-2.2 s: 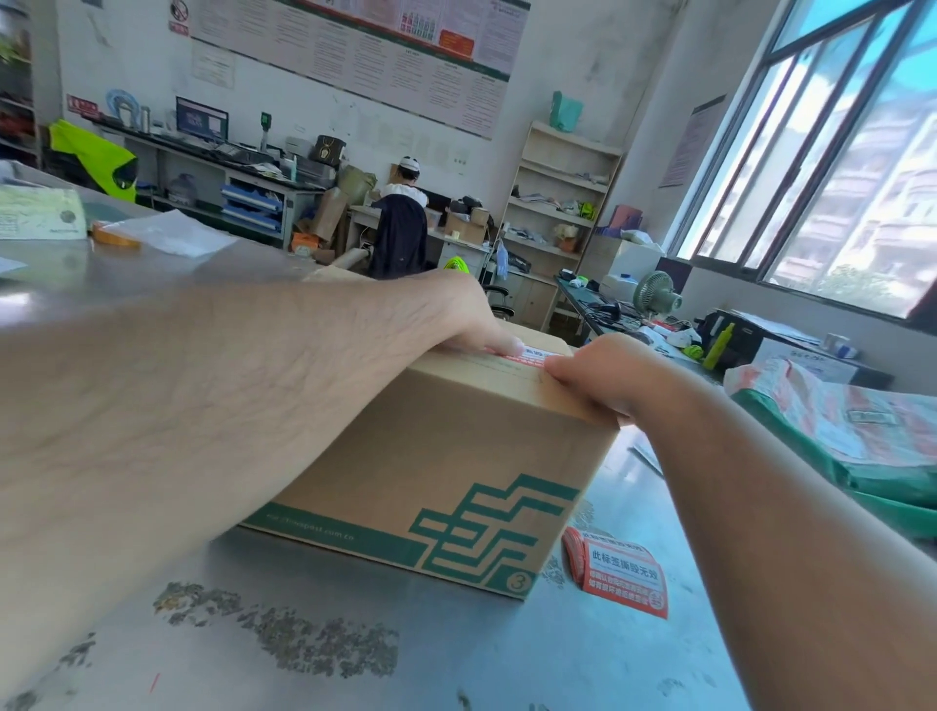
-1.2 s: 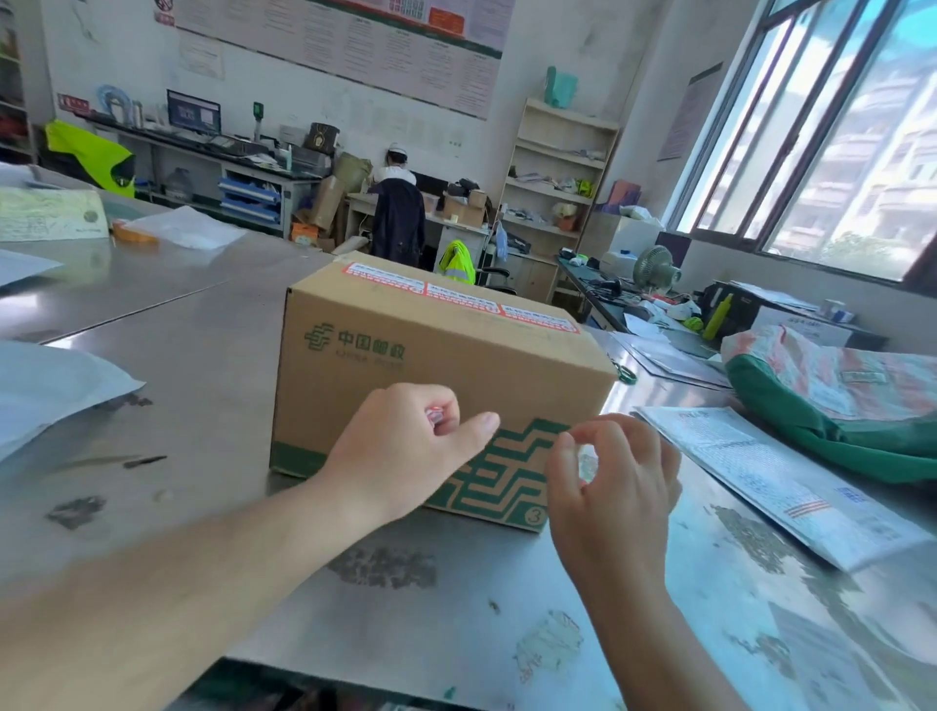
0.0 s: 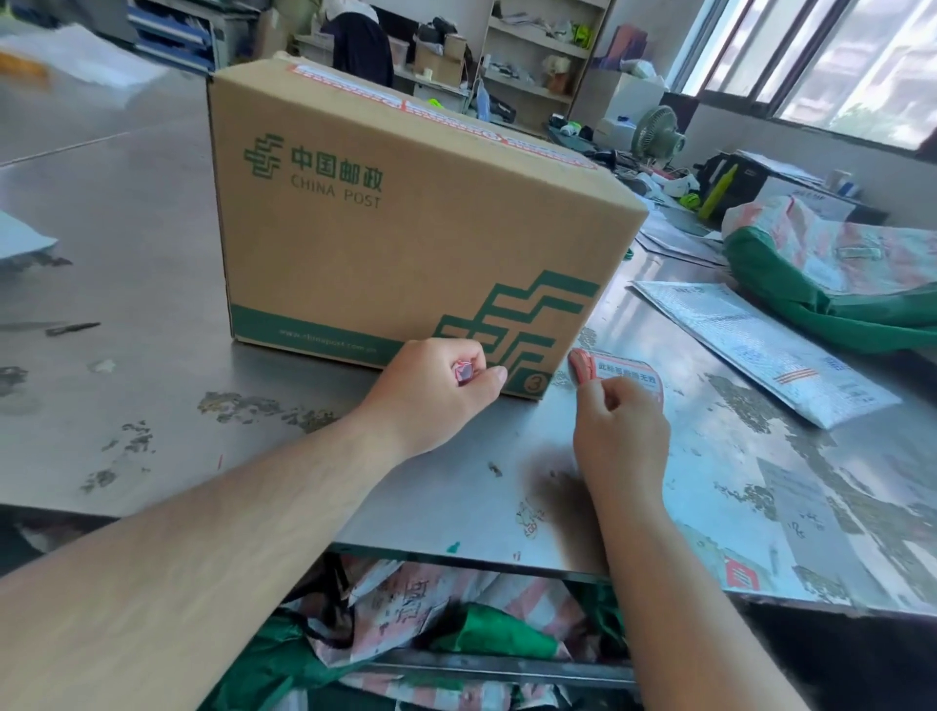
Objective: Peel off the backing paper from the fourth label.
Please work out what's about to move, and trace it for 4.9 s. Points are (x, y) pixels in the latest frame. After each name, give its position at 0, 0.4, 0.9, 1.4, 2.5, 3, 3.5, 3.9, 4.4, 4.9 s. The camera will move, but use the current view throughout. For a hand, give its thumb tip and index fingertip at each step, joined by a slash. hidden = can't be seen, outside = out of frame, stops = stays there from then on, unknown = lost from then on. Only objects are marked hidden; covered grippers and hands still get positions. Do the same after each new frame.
right hand: (600, 387)/(595, 415) (588, 395)/(587, 422) (580, 398)/(577, 421) (572, 402)/(569, 422) (568, 404)/(562, 422) stops

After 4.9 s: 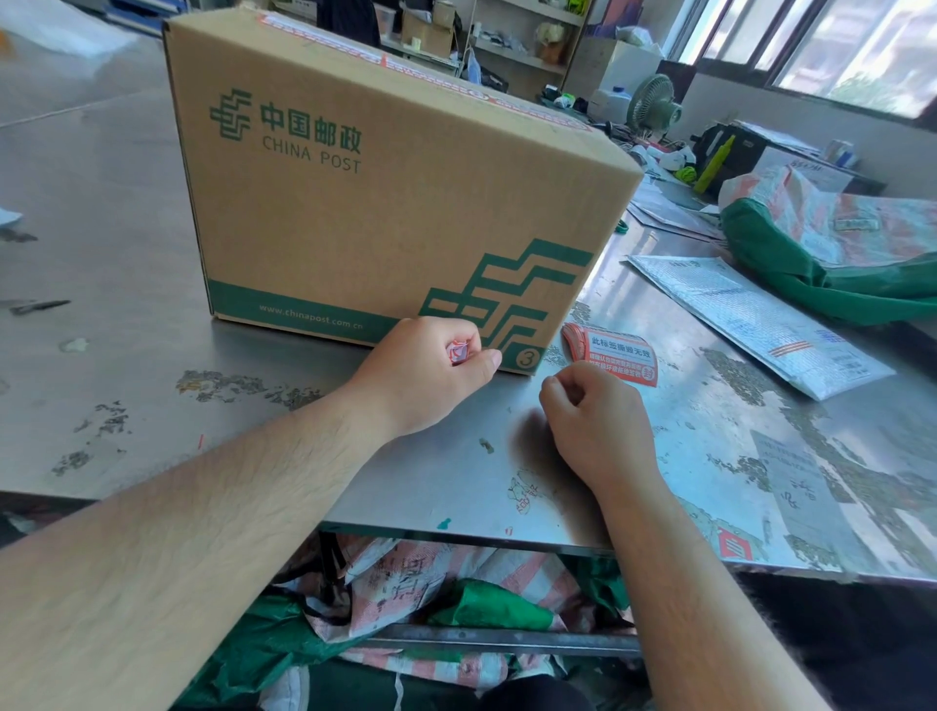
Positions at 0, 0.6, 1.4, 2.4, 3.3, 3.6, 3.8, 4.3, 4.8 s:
red and white seal label: (621, 355) (621, 355) (621, 355) (614, 350) (618, 329) (580, 359) (535, 363) (518, 339) (507, 353)
wad of label backing paper: (458, 352) (458, 352) (453, 341) (455, 341) (455, 344) (447, 335) (440, 328) stops
left hand: (494, 349)/(453, 377) (493, 349)/(452, 376) (504, 318)/(467, 370) (504, 325)/(465, 365) (504, 325)/(490, 366) (497, 309)/(506, 350) (499, 315)/(496, 341) (480, 327)/(468, 337) (492, 332)/(468, 350)
right hand: (555, 380)/(551, 398) (555, 379)/(550, 398) (561, 372)/(556, 391) (628, 340)/(660, 379) (637, 351)/(634, 352) (599, 389)/(593, 381) (552, 383)/(539, 373) (552, 344)/(553, 352) (538, 345)/(568, 331)

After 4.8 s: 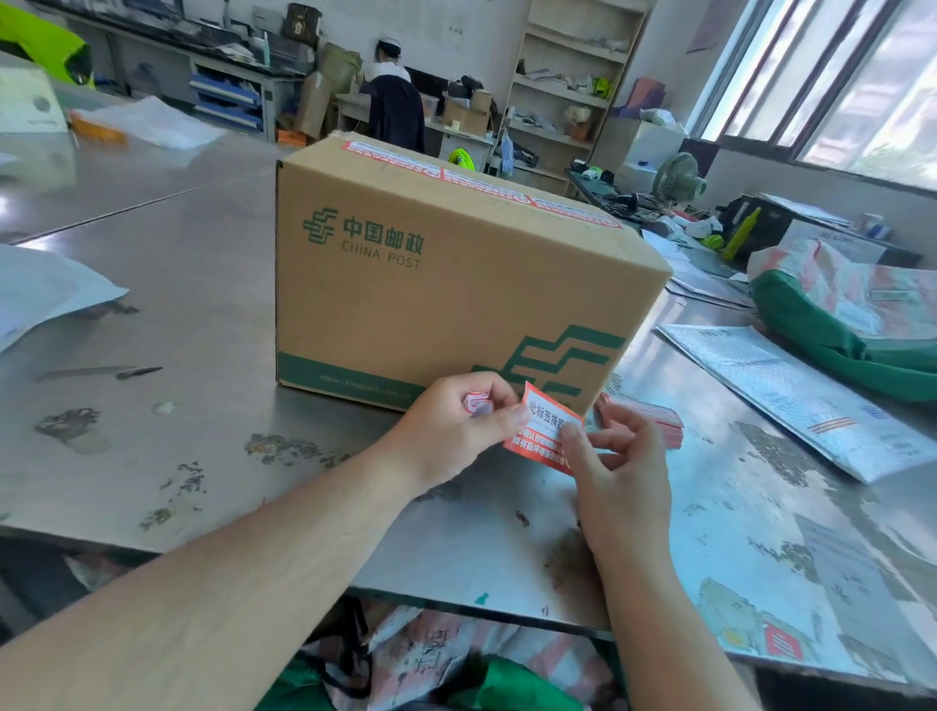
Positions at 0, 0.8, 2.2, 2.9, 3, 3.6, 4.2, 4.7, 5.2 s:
red and white seal label: (545, 430) (530, 421) (537, 432) (530, 431) (530, 431) (525, 429) (530, 429) (543, 455) (545, 439)
wad of label backing paper: (477, 403) (469, 397) (470, 398) (474, 400) (476, 401) (478, 402) (479, 406) (492, 425) (475, 403)
left hand: (531, 409)/(508, 426) (529, 391)/(529, 419) (535, 423)/(523, 426) (518, 419)/(517, 426) (519, 418)/(518, 425) (519, 422)/(523, 432) (527, 425)/(519, 434) (537, 449)/(527, 454) (532, 403)/(517, 422)
right hand: (573, 421)/(602, 408) (567, 433)/(534, 409) (580, 435)/(524, 423) (569, 435)/(521, 417) (569, 437)/(519, 422) (560, 444)/(519, 450) (566, 438)/(518, 427) (558, 427)/(531, 448) (574, 426)/(550, 449)

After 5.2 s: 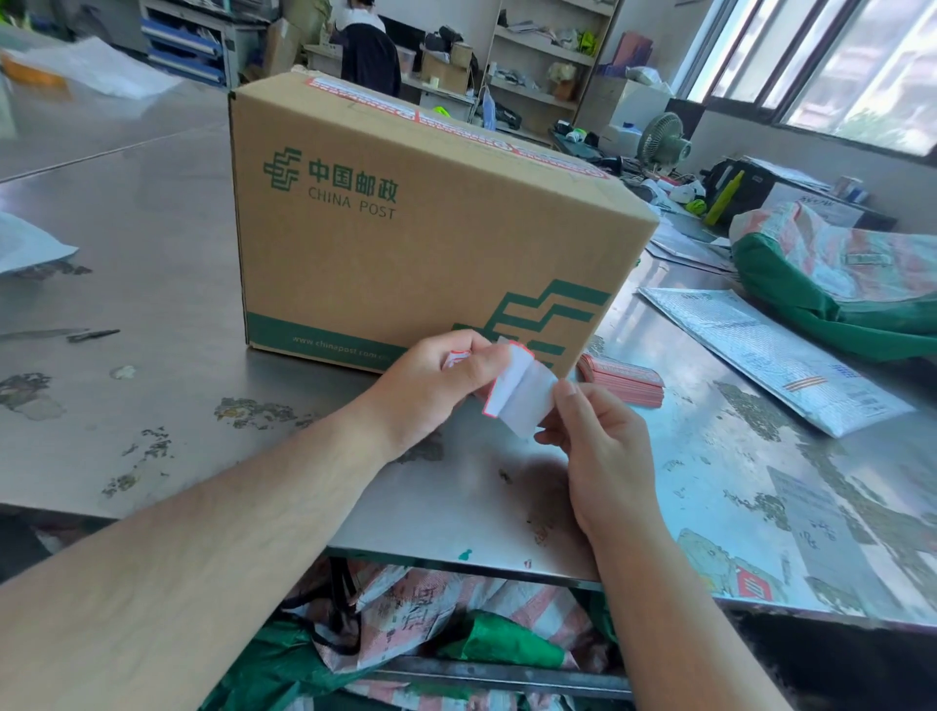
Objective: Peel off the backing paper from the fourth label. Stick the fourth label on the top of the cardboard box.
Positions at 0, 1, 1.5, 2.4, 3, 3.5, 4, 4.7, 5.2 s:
red and white seal label: (527, 396) (583, 389) (542, 404) (202, 21) (274, 34) (278, 69) (278, 79) (285, 84) (290, 82)
wad of label backing paper: (455, 361) (464, 354) (440, 344) outside hidden hidden hidden hidden hidden
left hand: (514, 358)/(498, 379) (503, 364)/(497, 335) (483, 337)/(495, 318) outside/(152, 44) (264, 15)/(271, 56) (272, 43)/(268, 74) (277, 60)/(270, 114) (279, 106)/(256, 154) unknown
right hand: (556, 383)/(532, 406) (613, 394)/(608, 384) (592, 395)/(565, 377) outside outside/(321, 9) (288, 58)/(293, 69) (291, 61)/(286, 70) (295, 67)/(290, 69) (296, 70)/(292, 76)

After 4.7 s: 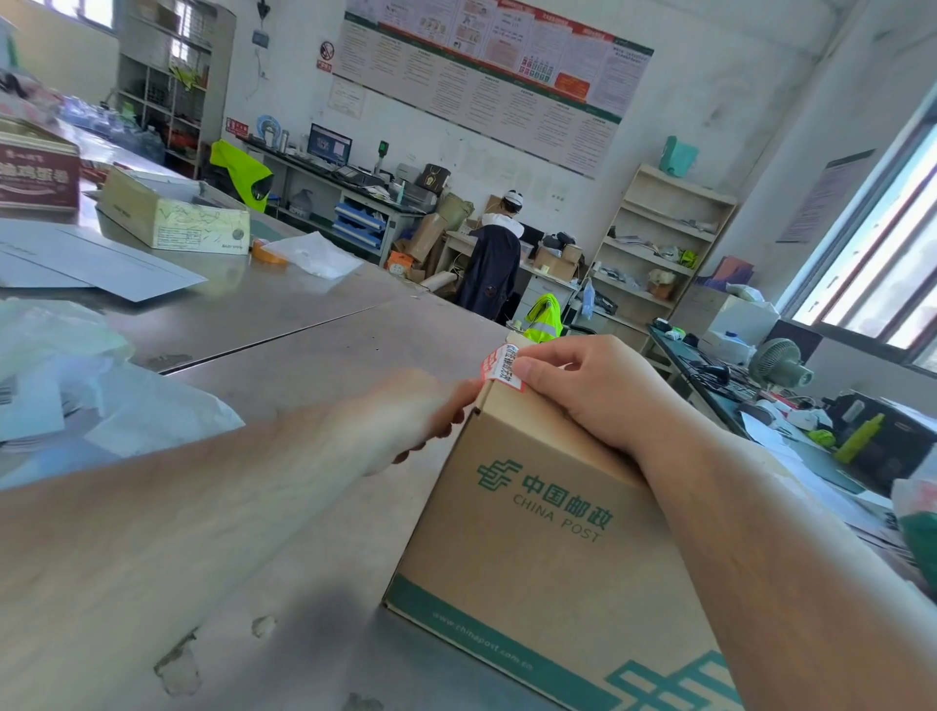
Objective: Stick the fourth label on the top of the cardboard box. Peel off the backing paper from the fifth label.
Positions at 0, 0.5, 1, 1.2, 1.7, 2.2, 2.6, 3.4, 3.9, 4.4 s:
right hand: (517, 358)/(508, 354) (515, 358)/(508, 358) (524, 351)/(497, 343) (527, 348)/(500, 344) (642, 462)/(622, 495) outside outside outside outside outside

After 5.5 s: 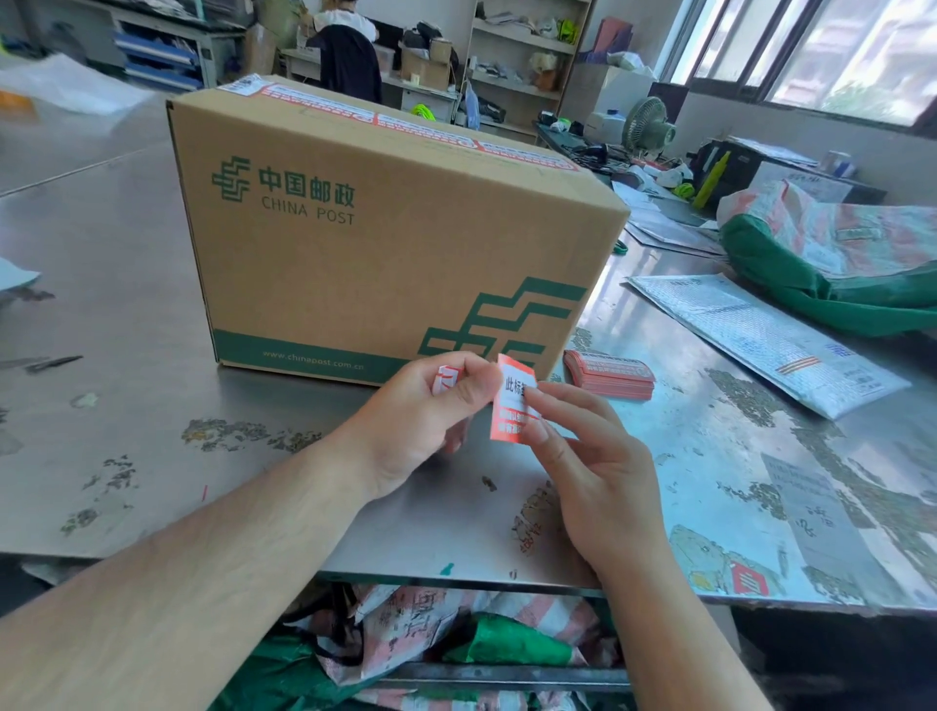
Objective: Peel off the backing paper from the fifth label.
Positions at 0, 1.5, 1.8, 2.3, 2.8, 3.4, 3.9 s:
red and white seal label: (514, 400) (525, 415) (523, 420) (520, 416) (515, 420) (503, 419) (519, 434)
wad of label backing paper: (445, 380) (444, 386) (443, 388) (446, 387) (451, 387) (452, 385) (462, 400)
left hand: (515, 362)/(509, 402) (511, 407)/(509, 410) (511, 418)/(510, 420) (516, 415)/(508, 417) (507, 409)/(507, 415) (505, 403)/(509, 413) (516, 429)/(510, 428)
right hand: (528, 425)/(524, 393) (558, 427)/(512, 405) (554, 424)/(509, 409) (576, 413)/(529, 395) (552, 419)/(504, 405) (540, 427)/(507, 394) (564, 404)/(510, 406)

